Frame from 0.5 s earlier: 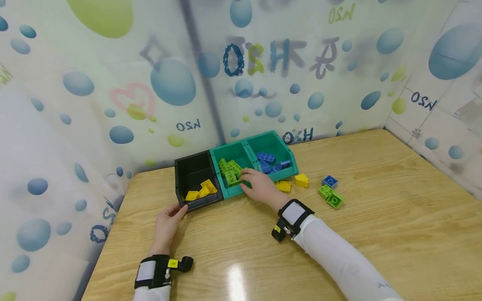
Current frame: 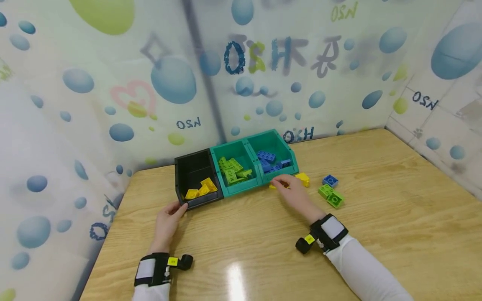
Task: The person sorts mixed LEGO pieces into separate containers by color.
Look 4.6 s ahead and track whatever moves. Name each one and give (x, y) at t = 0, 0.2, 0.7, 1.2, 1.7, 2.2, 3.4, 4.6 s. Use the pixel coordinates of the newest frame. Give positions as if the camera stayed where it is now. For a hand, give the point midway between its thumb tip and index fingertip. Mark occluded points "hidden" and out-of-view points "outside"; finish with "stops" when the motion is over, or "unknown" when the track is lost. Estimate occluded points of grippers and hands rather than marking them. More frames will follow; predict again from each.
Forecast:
yellow sloped brick: (303, 179) (303, 179) (303, 179) (303, 179) (299, 180) (298, 184) (205, 184) (207, 174)
right hand: (267, 182) (277, 186) (281, 189) (291, 177) (293, 177) (291, 184) (200, 186) (202, 193)

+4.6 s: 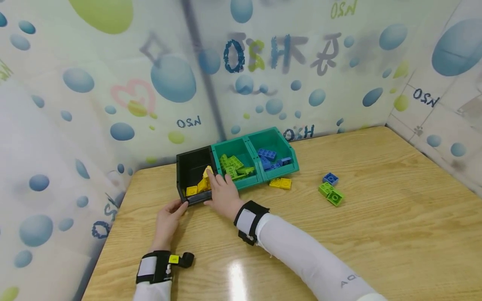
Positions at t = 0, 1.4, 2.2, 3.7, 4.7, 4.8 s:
yellow square brick: (286, 183) hidden (286, 182) (275, 175) (213, 179) (212, 177)
right hand: (202, 191) (266, 183) (282, 180) (269, 176) (210, 185) (208, 186)

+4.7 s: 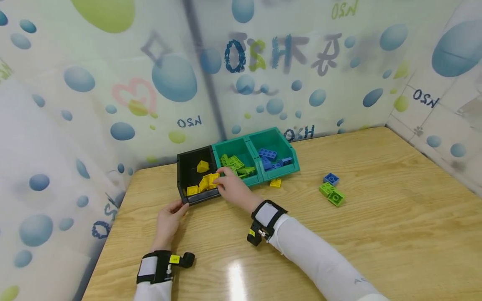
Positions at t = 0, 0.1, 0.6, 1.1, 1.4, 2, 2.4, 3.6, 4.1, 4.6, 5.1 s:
yellow square brick: (276, 182) (276, 182) (276, 182) (276, 182) (276, 182) (276, 182) (276, 182) (281, 187) (278, 186) (234, 185) (206, 176)
right hand: (211, 185) (209, 186) (202, 196) (211, 193) (248, 183) (277, 176) (278, 179) (276, 190) (272, 188) (230, 187) (202, 182)

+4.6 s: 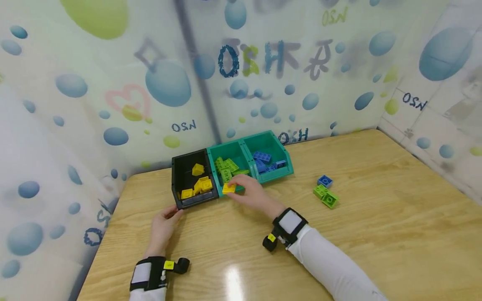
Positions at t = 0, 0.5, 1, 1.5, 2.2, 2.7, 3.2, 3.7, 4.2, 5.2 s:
yellow square brick: (229, 188) (201, 180) (204, 182) (203, 185) (203, 185) (203, 185) (203, 185) (203, 185) (203, 185) hidden
lime green square brick: (329, 200) (329, 200) (329, 200) (329, 200) (329, 200) (329, 200) (329, 200) (333, 197) (324, 202) (239, 183)
right hand: (225, 191) (197, 186) (203, 193) (199, 203) (268, 197) (310, 189) (332, 184) (329, 199) (318, 204) (237, 182)

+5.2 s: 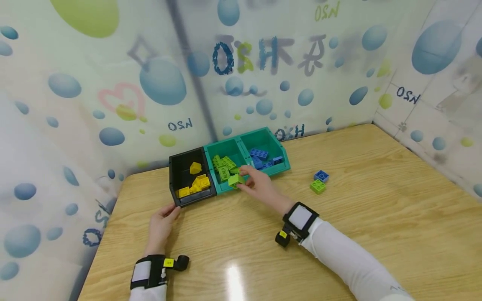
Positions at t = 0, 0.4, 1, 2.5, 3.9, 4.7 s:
lime green square brick: (236, 181) (230, 166) hidden hidden hidden hidden
right hand: (234, 179) (223, 174) (226, 181) (317, 181) (318, 188) (312, 182)

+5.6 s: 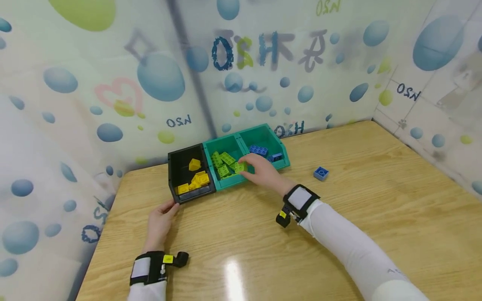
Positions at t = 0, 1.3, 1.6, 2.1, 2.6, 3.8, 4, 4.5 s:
blue square brick: (321, 173) (321, 173) (321, 173) (321, 173) (321, 173) (316, 169) (306, 169) (270, 158)
right hand: (235, 169) (233, 176) (246, 182) (264, 187) (300, 172) (312, 167) (303, 168) (266, 159)

